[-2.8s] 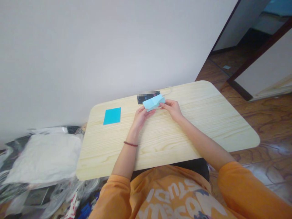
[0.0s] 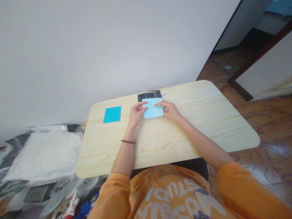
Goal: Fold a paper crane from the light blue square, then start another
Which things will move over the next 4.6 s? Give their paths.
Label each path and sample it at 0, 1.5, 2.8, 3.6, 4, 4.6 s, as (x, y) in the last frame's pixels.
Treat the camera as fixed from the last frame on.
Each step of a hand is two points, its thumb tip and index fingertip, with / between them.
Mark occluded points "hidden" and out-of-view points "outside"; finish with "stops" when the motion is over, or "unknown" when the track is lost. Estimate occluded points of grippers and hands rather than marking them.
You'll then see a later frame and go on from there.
left hand: (149, 108)/(147, 104) (154, 114)/(153, 106) (153, 109)/(145, 107) (153, 109)/(145, 105) (152, 106)/(148, 102) (152, 107)/(148, 103)
right hand: (163, 110)/(154, 107) (157, 108)/(162, 106) (158, 107)/(160, 102) (159, 106)/(159, 101) (157, 108)/(158, 102) (156, 109)/(157, 104)

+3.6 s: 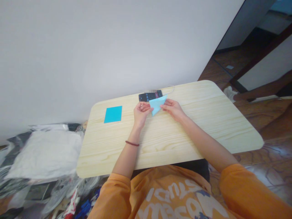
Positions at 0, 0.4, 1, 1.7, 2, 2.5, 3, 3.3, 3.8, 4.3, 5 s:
left hand: (154, 109)/(147, 105) (154, 107)/(150, 102) (153, 107)/(149, 103) (153, 106)/(150, 104) (153, 106)/(150, 104) (153, 106)/(151, 104) (153, 106)/(151, 105) (153, 106)/(151, 101) (153, 106)/(151, 102) (154, 106)/(150, 101) (150, 104)/(145, 101)

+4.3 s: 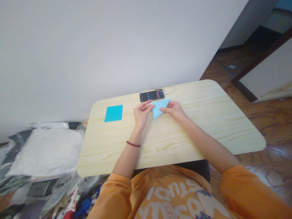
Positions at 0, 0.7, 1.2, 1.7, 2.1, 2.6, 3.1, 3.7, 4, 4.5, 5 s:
left hand: (155, 106)/(151, 101) (151, 104)/(146, 101) (152, 105)/(147, 102) (156, 106)/(150, 103) (156, 106)/(150, 102) (155, 106)/(149, 103) (155, 106)/(150, 103) (156, 107)/(149, 105) (154, 106)/(148, 105) (152, 105)/(146, 106) (150, 105)/(145, 107)
right hand: (159, 109)/(160, 105) (160, 107)/(159, 103) (159, 109)/(161, 104) (160, 106)/(161, 103) (165, 101)/(168, 103) (167, 100)/(170, 102) (166, 98)/(169, 104) (166, 97)/(167, 107) (162, 100)/(165, 108) (159, 103)/(163, 110) (158, 104)/(161, 110)

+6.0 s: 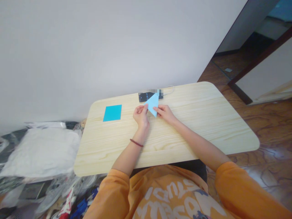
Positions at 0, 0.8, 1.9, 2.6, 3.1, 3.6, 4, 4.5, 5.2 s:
light blue origami paper: (153, 103) (149, 102) (154, 104) (152, 109) (143, 105) (154, 107) (154, 111) (158, 106) (159, 108)
left hand: (148, 104)/(143, 107) (142, 103)/(138, 108) (149, 105)/(143, 105) (152, 105)/(151, 106) (142, 102)/(140, 104) (145, 102)/(139, 96) (152, 108)/(152, 109) (140, 107)/(141, 107) (153, 111)/(152, 104)
right hand: (152, 107)/(156, 113) (150, 111)/(155, 116) (159, 103)/(160, 104) (156, 107)/(158, 108) (159, 105)/(161, 106) (161, 103)/(161, 102) (159, 105)/(158, 105) (166, 100)/(165, 100) (166, 102)/(165, 102)

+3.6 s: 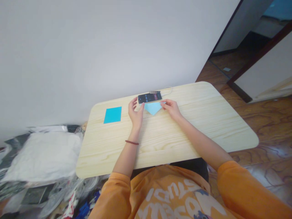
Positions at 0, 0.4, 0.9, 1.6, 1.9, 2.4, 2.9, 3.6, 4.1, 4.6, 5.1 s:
left hand: (144, 103)/(138, 98) (151, 109)/(151, 110) (139, 108)/(140, 108) (152, 112)/(151, 105) (149, 111)/(151, 107) (147, 108)/(148, 109) (151, 109)/(148, 107) (151, 110)/(147, 101) (153, 110)/(152, 102) (157, 109)/(153, 104) (156, 108)/(151, 107)
right hand: (160, 104)/(160, 103) (158, 106)/(157, 106) (164, 101)/(164, 101) (165, 103)/(164, 103) (163, 104)/(163, 104) (160, 106)/(157, 98) (158, 112)/(154, 110) (157, 112)/(155, 109) (157, 110)/(157, 107) (160, 104)/(164, 103) (160, 104)/(164, 102)

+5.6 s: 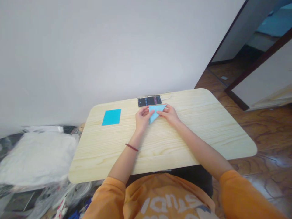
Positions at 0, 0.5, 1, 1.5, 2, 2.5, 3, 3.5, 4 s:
left hand: (155, 111)/(150, 107) (154, 110)/(151, 108) (153, 110)/(150, 108) (153, 110)/(150, 109) (153, 110)/(151, 109) (153, 110)/(150, 109) (153, 110)/(150, 109) (150, 109)/(146, 107) (148, 108)/(144, 107)

